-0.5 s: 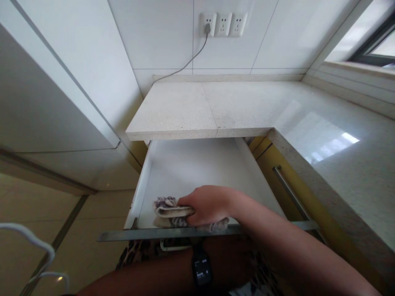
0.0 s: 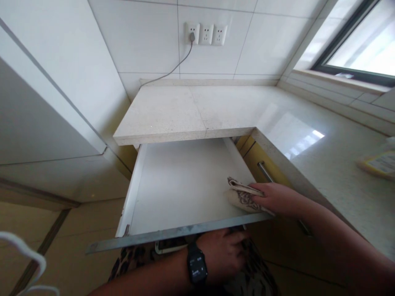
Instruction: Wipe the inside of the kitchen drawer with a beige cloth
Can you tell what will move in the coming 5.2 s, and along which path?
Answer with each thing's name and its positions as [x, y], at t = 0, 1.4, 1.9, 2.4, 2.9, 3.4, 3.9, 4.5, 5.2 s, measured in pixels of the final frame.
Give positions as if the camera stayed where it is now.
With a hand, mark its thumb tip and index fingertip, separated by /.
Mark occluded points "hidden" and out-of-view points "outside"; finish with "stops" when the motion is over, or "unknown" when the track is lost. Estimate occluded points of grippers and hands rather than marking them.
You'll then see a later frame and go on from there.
beige patterned cloth: [245, 197] hidden hidden [267, 192] [237, 167] [133, 182] [253, 163] [185, 181] [169, 184]
white drawer with yellow front: [185, 189] [185, 189] [190, 194] [188, 191] [184, 177] [185, 174] [185, 172] [188, 170] [195, 164]
left hand: [242, 262]/[237, 259] [235, 264]/[231, 254] [216, 259]/[221, 234] [196, 234]/[194, 230] [195, 204]/[189, 203] unknown

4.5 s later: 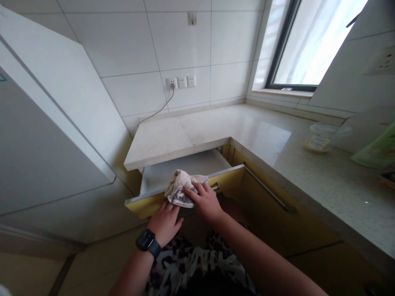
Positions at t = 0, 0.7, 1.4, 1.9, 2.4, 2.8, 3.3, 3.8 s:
beige patterned cloth: [183, 187] [171, 192] [181, 202] [188, 208] [164, 209] [131, 207] [168, 180] [197, 174]
left hand: [180, 216]/[184, 204] [162, 196]/[169, 187] unknown
right hand: [194, 200]/[182, 189] [201, 194]/[200, 189] [196, 195]/[202, 193] [198, 194]/[202, 188] stops

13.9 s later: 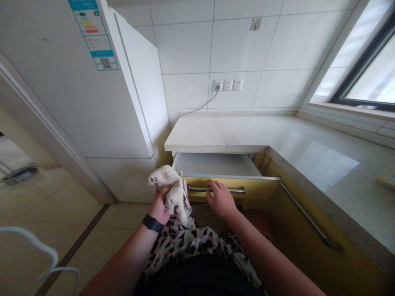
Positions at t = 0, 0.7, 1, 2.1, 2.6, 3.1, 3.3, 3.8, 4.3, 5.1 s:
beige patterned cloth: [173, 189] [191, 178] [177, 188] [188, 181] [201, 142] [213, 139] stops
white drawer with yellow front: [217, 175] [216, 175] [215, 175] [213, 165] stops
left hand: [169, 187]/[170, 176] [193, 191]/[194, 180] [177, 199]/[180, 189] [189, 175]/[185, 166] [204, 134]/[202, 125] [215, 129]/[212, 127] [215, 130]/[212, 128] [202, 129]/[198, 127] stops
right hand: [209, 191]/[207, 188] [214, 194]/[214, 189] [214, 195]/[213, 189] [214, 176]/[215, 168] [215, 168]/[212, 160] [228, 174]/[217, 168] [238, 172]/[231, 171] [264, 144]/[260, 142] [263, 148]/[260, 143] [261, 147]/[259, 142]

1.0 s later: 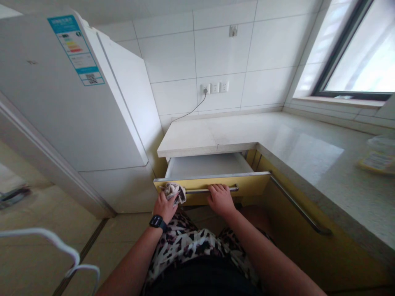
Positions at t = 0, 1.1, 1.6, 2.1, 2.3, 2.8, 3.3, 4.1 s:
beige patterned cloth: [174, 193] [184, 184] [193, 145] [205, 141] stops
white drawer with yellow front: [210, 176] [208, 166] stops
left hand: [175, 204]/[177, 193] [183, 179]/[179, 170] [194, 138]/[192, 129] [206, 131]/[203, 129] [206, 132]/[204, 130] [194, 132]/[191, 130] stops
right hand: [210, 196]/[209, 190] [210, 177]/[210, 169] [211, 169]/[206, 162] [223, 174]/[212, 169] [231, 171]/[225, 171] [254, 141]/[250, 139] [253, 145]/[250, 140] [251, 144]/[250, 140]

